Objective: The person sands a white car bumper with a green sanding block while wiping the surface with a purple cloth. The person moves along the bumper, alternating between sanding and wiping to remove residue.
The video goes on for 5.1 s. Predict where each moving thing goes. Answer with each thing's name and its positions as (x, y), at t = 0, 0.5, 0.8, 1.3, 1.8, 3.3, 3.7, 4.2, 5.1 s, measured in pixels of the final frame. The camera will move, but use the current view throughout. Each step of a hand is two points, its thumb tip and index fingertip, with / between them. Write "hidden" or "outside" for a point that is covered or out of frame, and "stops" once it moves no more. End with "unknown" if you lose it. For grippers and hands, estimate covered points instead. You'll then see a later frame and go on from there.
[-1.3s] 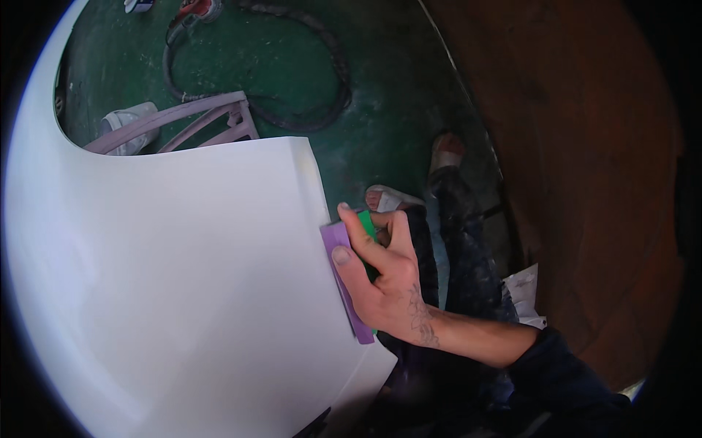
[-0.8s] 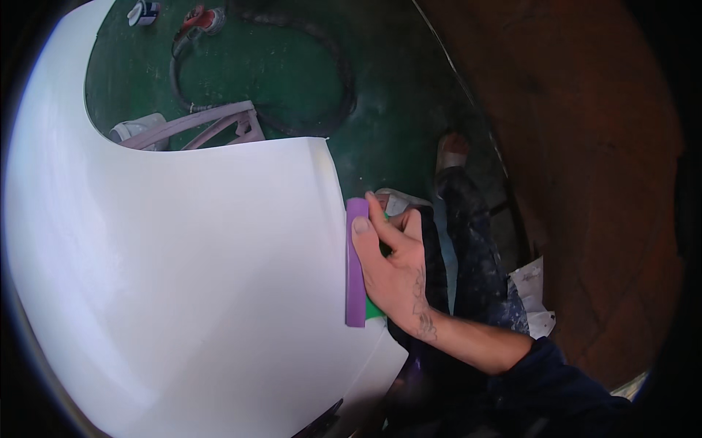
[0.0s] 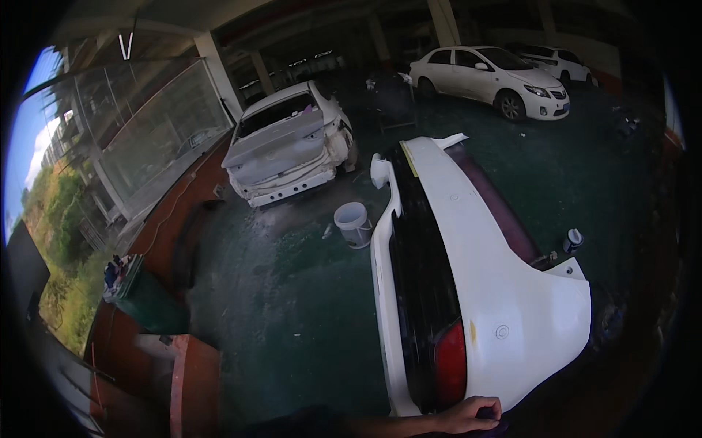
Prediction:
green sanding block with purple sandpaper: hidden hidden hidden (484, 415) (519, 433) (466, 414) (452, 411) (452, 410) (468, 406)
purple cloth: (487, 416) (495, 404) (492, 416) (532, 399) (514, 379) (475, 409) (504, 374) (505, 387) (499, 387)
left hand: outside (522, 398)/(516, 393) (523, 416)/(514, 416) (563, 366)/(553, 370) (531, 373)/(548, 382) (481, 406)/(488, 406) (513, 384)/(515, 386) (510, 398)/(509, 386) (507, 400)/(512, 380)
right hand: outside outside/(519, 420) outside/(537, 410) (480, 430)/(501, 410) (540, 408)/(537, 391) (482, 413)/(488, 413) (463, 409)/(467, 412) (472, 407)/(469, 412) (482, 407)/(474, 411)

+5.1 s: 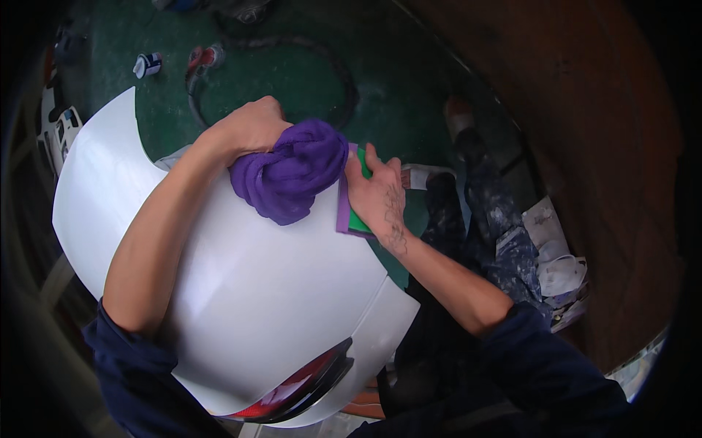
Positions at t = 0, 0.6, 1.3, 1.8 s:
green sanding block with purple sandpaper: (353, 193) (359, 221) (364, 259) (356, 217)
right hand: (343, 168)/(363, 156) (341, 205)/(362, 177) (347, 205)/(371, 182) (345, 204)/(365, 175)

